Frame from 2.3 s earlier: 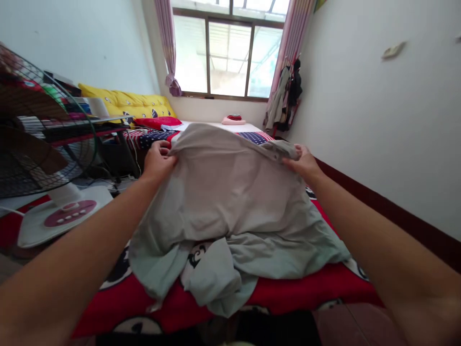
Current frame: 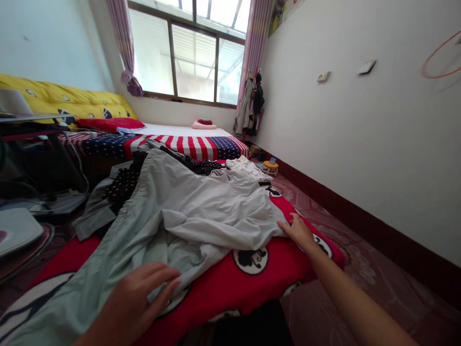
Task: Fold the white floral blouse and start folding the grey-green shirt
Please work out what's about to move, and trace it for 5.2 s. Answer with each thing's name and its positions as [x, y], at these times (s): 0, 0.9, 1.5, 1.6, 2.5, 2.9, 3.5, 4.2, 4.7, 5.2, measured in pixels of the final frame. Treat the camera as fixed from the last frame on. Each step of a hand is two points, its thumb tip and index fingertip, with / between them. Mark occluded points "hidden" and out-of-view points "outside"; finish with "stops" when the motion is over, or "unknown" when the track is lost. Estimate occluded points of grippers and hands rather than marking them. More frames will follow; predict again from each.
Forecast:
grey-green shirt: [194, 216] [208, 224] [203, 228] [203, 228] [207, 230] [212, 219] [208, 224] [197, 225] [195, 224] hidden
left hand: [174, 282]/[182, 274] [221, 231]/[220, 236] [182, 209]/[179, 199] [182, 209]/[179, 199] [194, 196]/[197, 187] [201, 190]/[200, 182] [167, 226]/[172, 217] [104, 299]/[124, 275] [114, 234]/[120, 227] [108, 224]/[112, 221]
right hand: [278, 220]/[288, 213] [297, 221]/[293, 218] [281, 204]/[281, 203] [277, 201]/[277, 196] [234, 230]/[231, 216] [234, 233]/[231, 216] [236, 229]/[233, 217] [174, 248]/[176, 246] unknown

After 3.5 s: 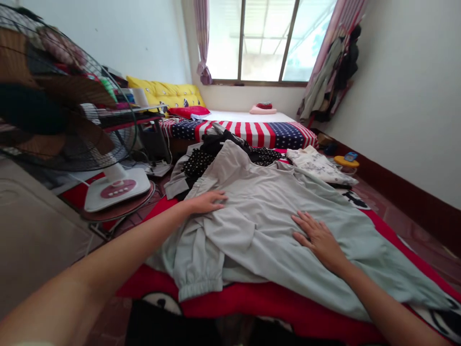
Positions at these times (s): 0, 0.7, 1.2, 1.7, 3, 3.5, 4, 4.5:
grey-green shirt: [263, 216] [258, 217] [250, 213] hidden [254, 214] [250, 214] [251, 214] [260, 218]
left hand: [225, 207]/[229, 199] [182, 252]/[194, 238] [187, 202]/[191, 197] [185, 193]/[187, 191] [172, 265]/[187, 257] [159, 240]/[172, 234] [153, 241]/[167, 230] [143, 235]/[152, 235]
right hand: [295, 232]/[291, 217] [233, 232]/[234, 230] unknown

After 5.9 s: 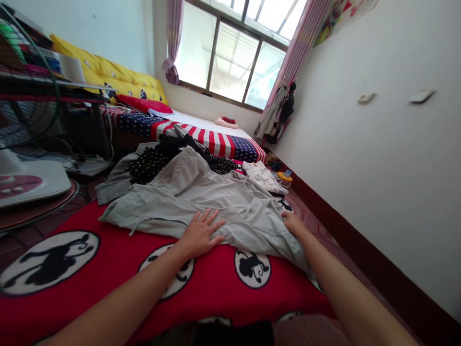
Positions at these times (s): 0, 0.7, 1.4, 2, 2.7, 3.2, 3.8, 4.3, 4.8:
left hand: [223, 238]/[226, 221] [198, 205]/[187, 186] [217, 231]/[220, 215] [193, 228]/[212, 216] [213, 158]/[217, 159] [217, 124]/[210, 130] [173, 173]/[176, 175] [140, 210]/[158, 208] [161, 205]/[169, 199]
right hand: [281, 223]/[279, 218] [255, 191]/[243, 189] [289, 251]/[291, 248] [283, 224]/[279, 218] [249, 224]/[246, 224] [258, 207]/[259, 204] [277, 210]/[279, 212] [274, 234]/[273, 225] [281, 222]/[272, 217]

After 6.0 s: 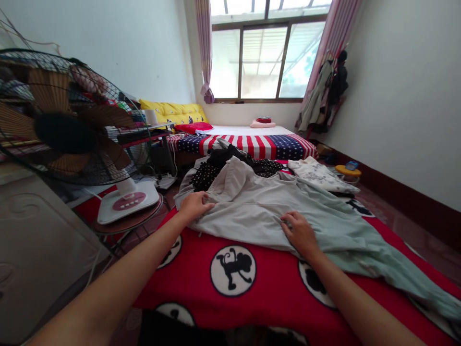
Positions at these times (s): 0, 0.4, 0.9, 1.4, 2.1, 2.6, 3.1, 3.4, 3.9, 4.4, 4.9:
left hand: [215, 205]/[209, 199] [212, 198]/[212, 197] [215, 200]/[212, 201] [217, 207]/[216, 204] [276, 227]/[277, 218] [328, 264]/[333, 250] [324, 225]/[326, 225] [326, 225]/[327, 225] [330, 229]/[332, 228] [321, 250]/[327, 235] [290, 235]/[290, 220]
right hand: [284, 223]/[281, 221] [283, 222]/[281, 222] [284, 222]/[281, 222] [287, 220]/[283, 219] [299, 221]/[294, 214] [389, 247]/[384, 243] [387, 253]/[384, 254] [388, 255]/[384, 251] [366, 241]/[366, 241] [376, 251]/[361, 232] [353, 245]/[343, 232]

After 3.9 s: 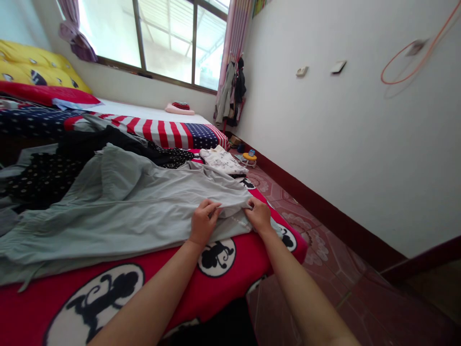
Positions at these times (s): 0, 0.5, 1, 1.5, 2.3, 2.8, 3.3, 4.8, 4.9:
grey-green shirt: [160, 206] [161, 207] [163, 205] [161, 207] [167, 224] [158, 244] [163, 241] [167, 238] [170, 237]
left hand: [220, 208]/[223, 206] [216, 228]/[221, 214] [191, 225]/[192, 209] [150, 255]/[161, 231] outside/[51, 267] [26, 264]/[40, 254] [100, 219]/[85, 224] [87, 188]/[87, 191] [77, 175]/[78, 176]
right hand: [246, 208]/[246, 208] [251, 213]/[243, 202] [238, 215]/[233, 206] [252, 227]/[250, 213] [268, 232]/[246, 221] [233, 241]/[226, 233] [199, 236]/[195, 236] stops

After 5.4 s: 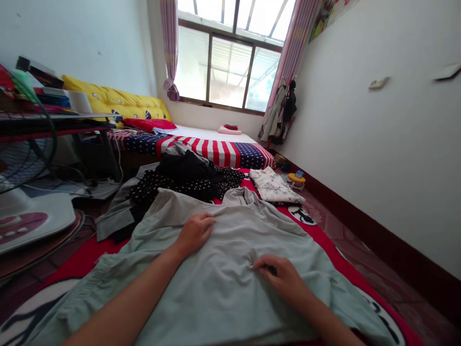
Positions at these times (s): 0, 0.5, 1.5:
grey-green shirt: [223, 264] [222, 252] [226, 258]
right hand: [261, 267]/[254, 269] [254, 185]/[247, 187] [284, 220]/[289, 226]

